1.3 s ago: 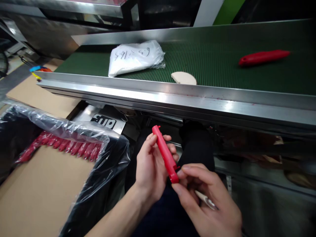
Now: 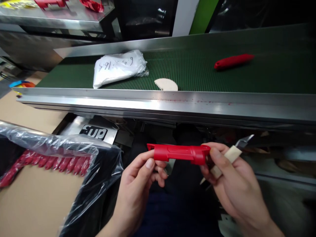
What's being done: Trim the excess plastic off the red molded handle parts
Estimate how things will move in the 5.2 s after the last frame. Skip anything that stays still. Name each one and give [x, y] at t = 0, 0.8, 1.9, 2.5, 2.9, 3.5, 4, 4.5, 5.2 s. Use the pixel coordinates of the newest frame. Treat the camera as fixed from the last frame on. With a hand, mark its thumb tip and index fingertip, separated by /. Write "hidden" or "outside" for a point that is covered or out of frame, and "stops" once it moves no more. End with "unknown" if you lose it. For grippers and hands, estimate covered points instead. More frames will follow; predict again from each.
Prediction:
red molded handle part: [179, 153] [172, 152] [163, 194] [162, 197] [162, 197] [162, 198] [160, 195] [156, 180] [150, 166]
cream-handled trimming knife: [227, 160] [227, 168] [200, 163] [198, 165] [198, 166] [198, 166] [195, 178] [192, 195] [204, 184]
left hand: [154, 159]/[161, 155] [154, 150]/[160, 146] [157, 155]/[162, 160] [156, 156]/[167, 164] [155, 155]/[170, 165] [157, 155]/[170, 165] [155, 152]/[167, 162] [150, 141]/[166, 156] [140, 136]/[158, 146]
right hand: [211, 149]/[204, 147] [197, 165]/[193, 154] [189, 165]/[180, 152] [192, 169]/[177, 156] [193, 171]/[178, 162] [191, 172]/[177, 162] [191, 182]/[173, 172] [191, 202]/[170, 192] [204, 184]/[187, 177]

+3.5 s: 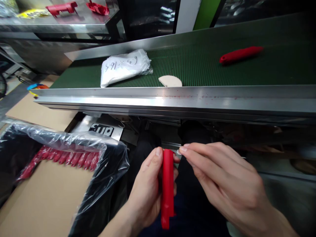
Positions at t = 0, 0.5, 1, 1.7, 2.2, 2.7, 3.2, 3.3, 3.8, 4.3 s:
red molded handle part: [168, 188] [166, 185] [162, 171] [155, 158] [166, 191] [166, 191] [164, 190] [164, 190] [161, 191] [167, 198]
cream-handled trimming knife: [202, 157] [199, 167] [197, 183] [209, 172] [207, 155] [211, 155] [209, 153] [209, 157] [206, 155] [207, 156]
left hand: [162, 148]/[175, 158] [160, 145]/[172, 155] [155, 135]/[171, 149] [145, 130]/[163, 139] [180, 167]/[173, 164] [181, 168]/[175, 163] [177, 166]/[176, 166] [177, 166]/[177, 165] [172, 164]/[181, 169] [179, 175]/[184, 177]
right hand: [196, 164]/[182, 153] [195, 173]/[178, 162] [196, 192]/[175, 182] [209, 175]/[192, 167] [204, 164]/[186, 154] [205, 163]/[188, 152] [204, 164]/[191, 151] [202, 164]/[189, 150] [199, 165]/[184, 155] [195, 159]/[189, 143]

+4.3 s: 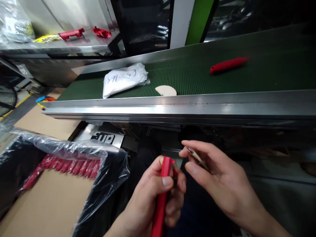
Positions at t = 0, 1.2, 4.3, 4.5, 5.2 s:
red molded handle part: [161, 199] [162, 198] [189, 76] stops
red molded handle part: [229, 65] [229, 65] [187, 183] [178, 193] [178, 196]
cream-handled trimming knife: [198, 159] [200, 158] [237, 158] [219, 160] [215, 163]
left hand: [173, 177]/[178, 179] [161, 162]/[184, 182] [181, 155]/[192, 166] [174, 158]/[191, 171] [172, 160]/[186, 171]
right hand: [188, 163]/[182, 148] [197, 170]/[180, 160] [232, 164]/[216, 147] [212, 167]/[197, 155] [210, 172]/[196, 158]

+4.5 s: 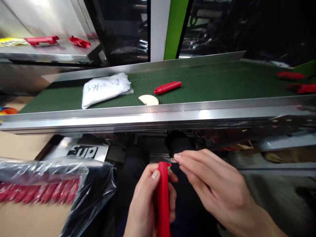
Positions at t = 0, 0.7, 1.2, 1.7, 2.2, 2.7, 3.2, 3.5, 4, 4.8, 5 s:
red molded handle part: [163, 201] [164, 203] [163, 202] [158, 193] [152, 179] [158, 194] [160, 196] [160, 200] [161, 200] [161, 214] [160, 215]
cream-handled trimming knife: [195, 163] [192, 166] [193, 168] [192, 187] [194, 204] [199, 159] [196, 161] [208, 151] [196, 166] stops
left hand: [158, 166]/[174, 177] [156, 168]/[170, 177] [157, 167]/[168, 176] [154, 159]/[166, 167] [148, 148]/[160, 154] [175, 173]/[165, 168] [176, 175]/[167, 170] [176, 184]/[172, 180] [172, 181]/[176, 180] [156, 182]/[179, 195] [158, 183]/[182, 198]
right hand: [190, 170]/[177, 161] [190, 175]/[176, 164] [189, 178]/[175, 167] [188, 196]/[170, 187] [192, 212]/[173, 206] [193, 167]/[179, 158] [189, 168]/[176, 161] [200, 162]/[187, 151] [195, 175]/[179, 169] [197, 178]/[181, 173] [196, 179]/[179, 174]

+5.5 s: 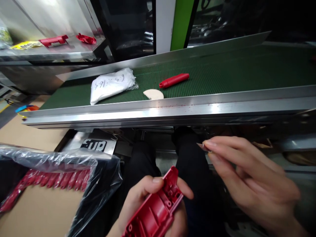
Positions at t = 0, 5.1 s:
left hand: [162, 177]/[190, 193] [96, 111]/[103, 112]
right hand: [216, 160]/[208, 149] [104, 76]/[113, 80]

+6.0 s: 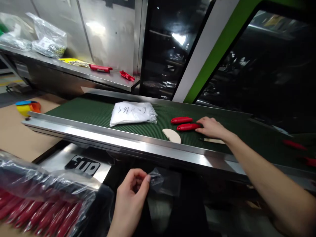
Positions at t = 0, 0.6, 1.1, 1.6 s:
red molded handle part: [189, 127] [194, 190] [197, 202] [192, 211]
small clear plastic bag: [165, 181] [181, 198] [185, 205] [186, 209]
left hand: [149, 175]/[146, 178] [167, 179]/[166, 183] [170, 187]/[169, 191] [173, 191]/[173, 193]
right hand: [193, 122]/[196, 121] [222, 218]/[214, 212] [223, 234]/[216, 231] outside/[207, 236]

